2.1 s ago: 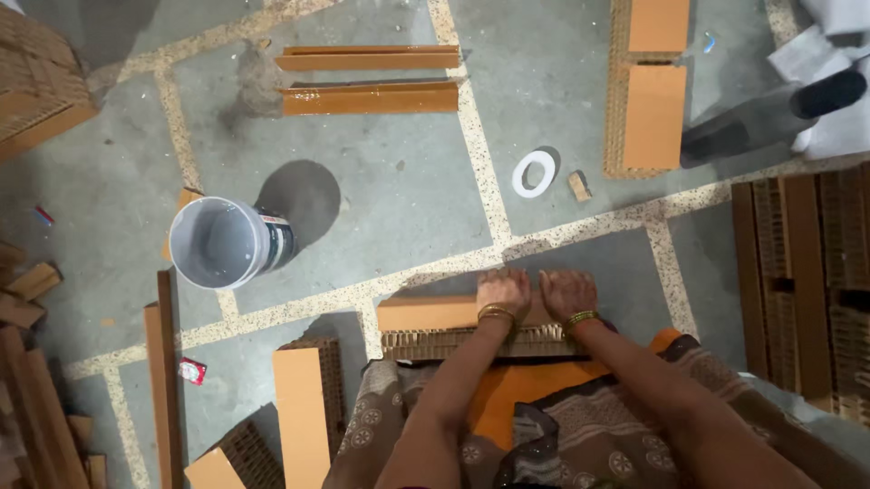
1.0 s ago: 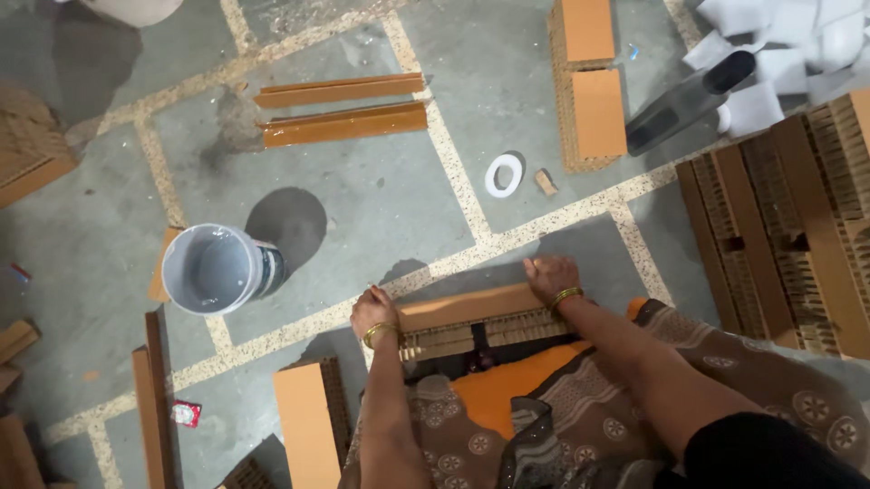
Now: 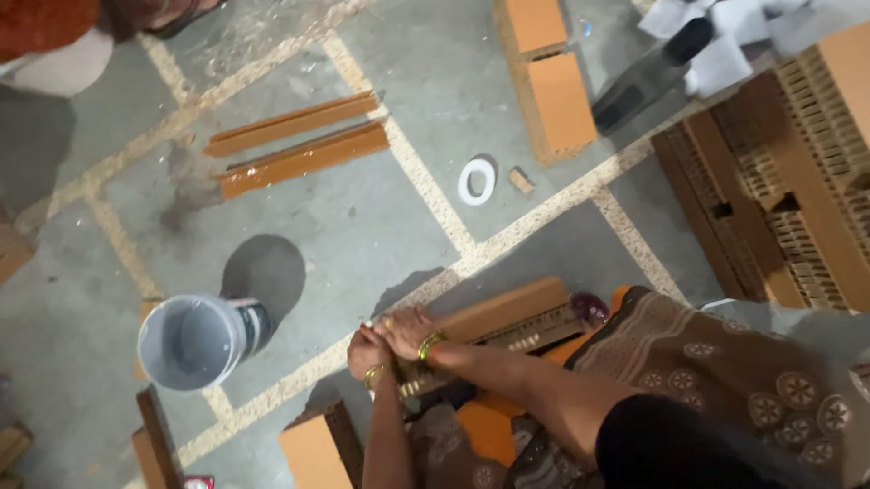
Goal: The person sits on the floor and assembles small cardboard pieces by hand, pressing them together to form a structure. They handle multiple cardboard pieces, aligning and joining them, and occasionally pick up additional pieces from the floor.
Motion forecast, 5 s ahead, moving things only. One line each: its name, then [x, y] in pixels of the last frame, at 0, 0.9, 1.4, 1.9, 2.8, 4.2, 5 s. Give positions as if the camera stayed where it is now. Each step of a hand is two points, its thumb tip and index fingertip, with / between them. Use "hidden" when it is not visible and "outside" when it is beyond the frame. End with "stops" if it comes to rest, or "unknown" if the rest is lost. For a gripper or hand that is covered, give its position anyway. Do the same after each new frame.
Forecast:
honeycomb cardboard block with edge strip: [478, 327] [471, 338] stops
left hand: [363, 325]/[369, 332] [366, 332]/[372, 341] [366, 333]/[376, 338] [364, 328]/[372, 336] [366, 334]/[373, 342] [452, 306]/[442, 305] [366, 334]/[377, 341]
right hand: [380, 333]/[385, 321] [517, 271]/[519, 261] [523, 272]/[524, 265] [517, 276]/[518, 272] [485, 295]/[485, 279] [460, 313]/[468, 308] [522, 275]/[531, 283]

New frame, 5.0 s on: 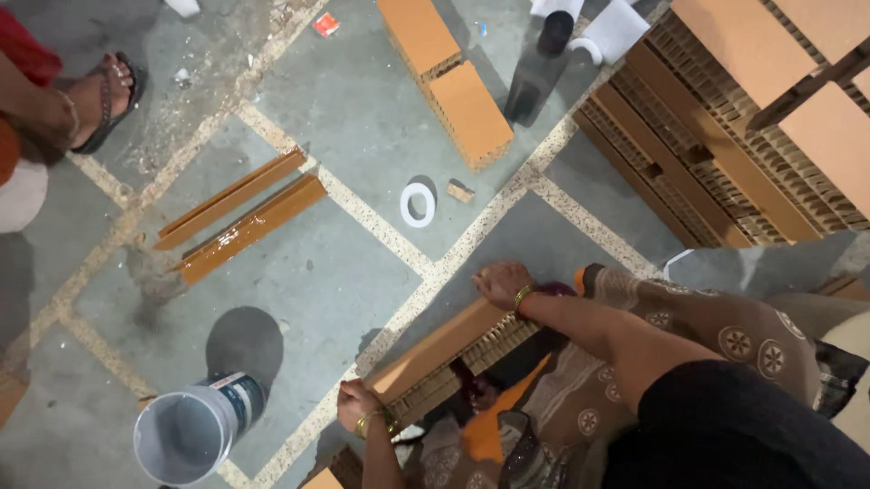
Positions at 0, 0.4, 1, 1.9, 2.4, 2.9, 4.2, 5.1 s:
left hand: [343, 378]/[358, 379] [356, 367]/[357, 369] [431, 316]/[425, 320] [340, 374]/[355, 373] [409, 332]/[412, 349] [425, 318]/[423, 332] [426, 326]/[422, 339] [359, 364]/[362, 372]
right hand: [475, 279]/[488, 283] [474, 275]/[485, 278] [439, 319]/[451, 317] [476, 275]/[492, 281] [444, 314]/[460, 317] [435, 322]/[445, 316] [437, 321]/[449, 316] [480, 282]/[495, 285]

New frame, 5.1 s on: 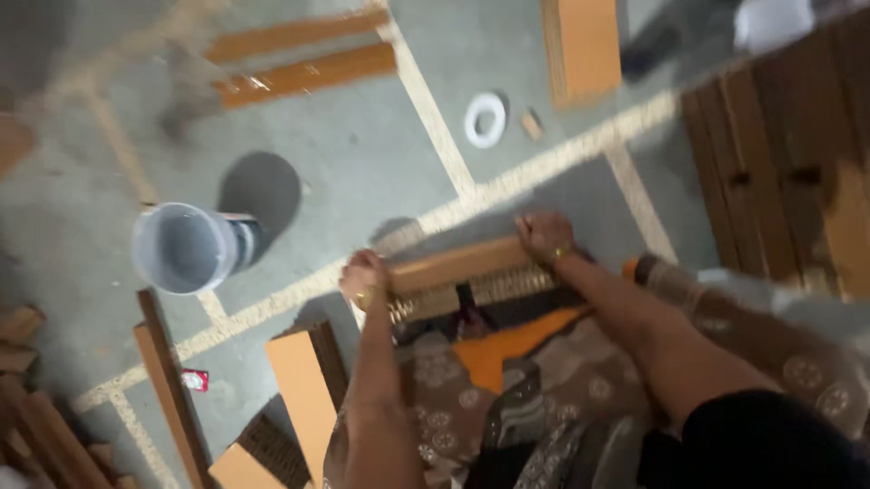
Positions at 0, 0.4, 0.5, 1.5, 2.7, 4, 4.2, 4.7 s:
left hand: [368, 252]/[367, 261] [360, 251]/[364, 261] [360, 252]/[363, 263] [458, 239]/[449, 249] [454, 243]/[445, 262] [356, 260]/[364, 266] [354, 260]/[361, 266] [340, 267]/[362, 275]
right hand: [517, 220]/[529, 230] [519, 221]/[531, 230] [517, 223]/[529, 234] [471, 244]/[480, 247] [468, 248]/[479, 245] [518, 228]/[529, 239] [514, 226]/[524, 230] [542, 216]/[544, 230]

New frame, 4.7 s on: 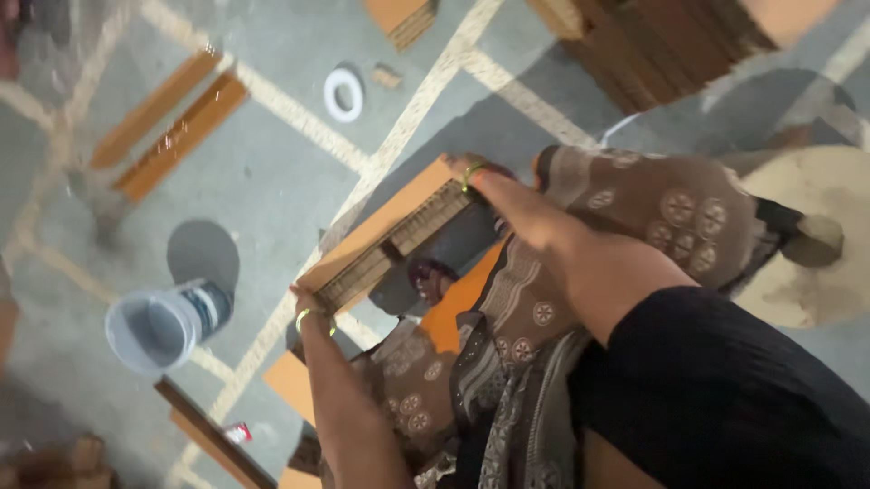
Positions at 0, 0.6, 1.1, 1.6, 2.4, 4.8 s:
honeycomb cardboard block with edge strip: [385, 238] [361, 197] [531, 21] outside outside hidden
left hand: [284, 280]/[314, 279] [247, 263]/[276, 267] [322, 121]/[347, 111] outside [291, 263]/[290, 261] [330, 300]/[320, 297]
right hand: [437, 151]/[453, 163] [412, 87]/[432, 95] outside outside [866, 1]/outside outside

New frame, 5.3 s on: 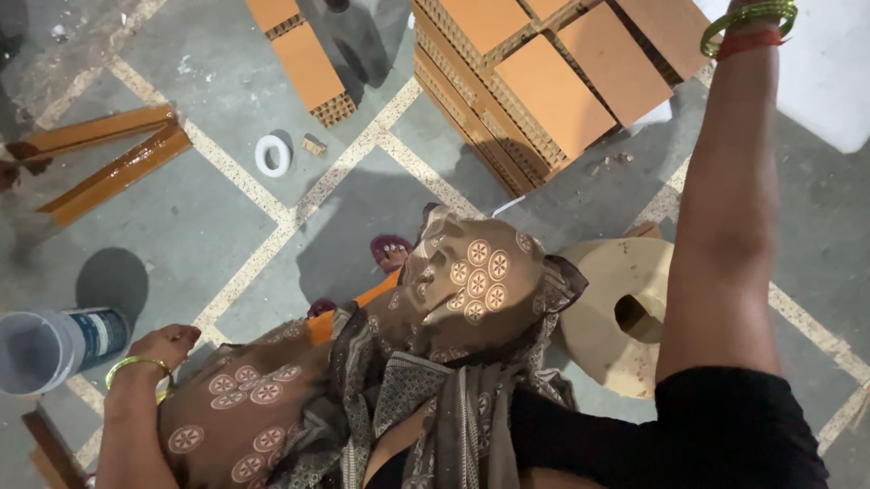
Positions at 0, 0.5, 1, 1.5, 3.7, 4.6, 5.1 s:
left hand: [193, 332]/[190, 330] [186, 339]/[191, 334] [188, 336]/[190, 334] [183, 341]/[188, 337] [235, 298]/[242, 282] [237, 445]/[237, 408] [259, 395]/[265, 373]

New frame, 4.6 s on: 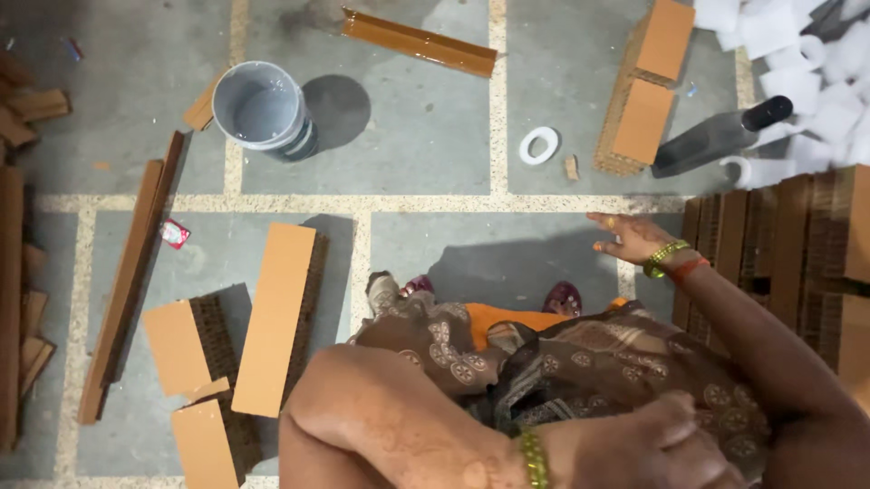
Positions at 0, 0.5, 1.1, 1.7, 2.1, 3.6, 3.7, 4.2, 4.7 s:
notched honeycomb cardboard block: [648, 86] [648, 86] [646, 85] [571, 76] [454, 271] [476, 240] stops
glue-coated cardboard edge strip: [419, 43] [419, 43] [419, 43] [419, 43] [419, 43] [419, 43] [412, 45] [418, 38] [427, 98]
left hand: [604, 458]/[636, 432] [563, 396]/[575, 381] [471, 344]/[482, 314] [481, 342]/[491, 310] [484, 356]/[488, 327] [469, 282]/[475, 268] [469, 276]/[475, 262] [470, 270]/[474, 258] [489, 288]/[492, 264]
right hand: [597, 249]/[590, 216] [590, 201]/[602, 156] [597, 145]/[654, 122] [610, 144]/[597, 144] [527, 248]/[520, 268] [479, 91]/[484, 39] [475, 91]/[480, 39] [479, 83]/[485, 50] [483, 152]/[480, 155]

